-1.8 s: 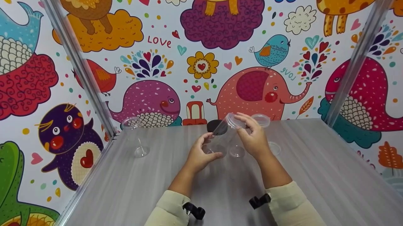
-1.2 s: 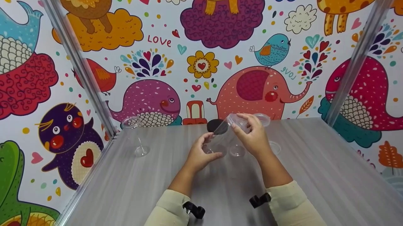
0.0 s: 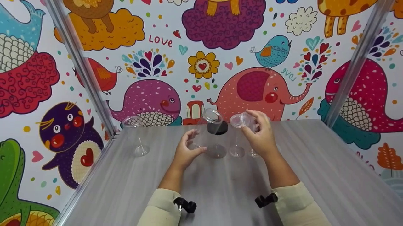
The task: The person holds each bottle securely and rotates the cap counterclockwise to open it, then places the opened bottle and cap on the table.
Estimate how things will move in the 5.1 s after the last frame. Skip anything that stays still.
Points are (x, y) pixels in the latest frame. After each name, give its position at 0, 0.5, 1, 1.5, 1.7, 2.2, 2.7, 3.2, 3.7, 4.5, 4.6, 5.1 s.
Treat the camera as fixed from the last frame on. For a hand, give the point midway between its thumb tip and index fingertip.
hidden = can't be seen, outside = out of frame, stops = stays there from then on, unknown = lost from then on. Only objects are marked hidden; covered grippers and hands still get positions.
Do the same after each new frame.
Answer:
slim clear plastic bottle: (203, 131) (179, 128) (163, 130) (161, 131) stops
clear plastic cap: (248, 120) (268, 122) (285, 121) (287, 130) (289, 135) (289, 143) stops
left hand: (201, 141) (180, 139) (166, 142) (162, 145) (161, 145) (157, 144) (155, 144) (154, 145) (168, 145) (209, 145) (211, 146) (215, 146)
right hand: (244, 122) (265, 123) (289, 119) (292, 130) (293, 137) (294, 146) (292, 147) (294, 144) (291, 135) (282, 129) stops

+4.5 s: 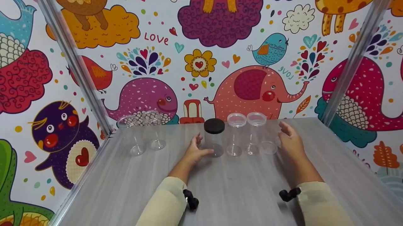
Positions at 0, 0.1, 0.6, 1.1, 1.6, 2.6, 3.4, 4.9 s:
wide clear plastic jar: (214, 142) (214, 142) (214, 142) (212, 141) (202, 139) (207, 139) (211, 140) (212, 143)
black screw cap: (214, 126) (214, 126) (214, 126) (213, 125) (208, 123) (217, 127) (224, 130) (226, 133)
right hand: (279, 128) (278, 128) (277, 128) (275, 125) (266, 120) (234, 125) (221, 131) (223, 131)

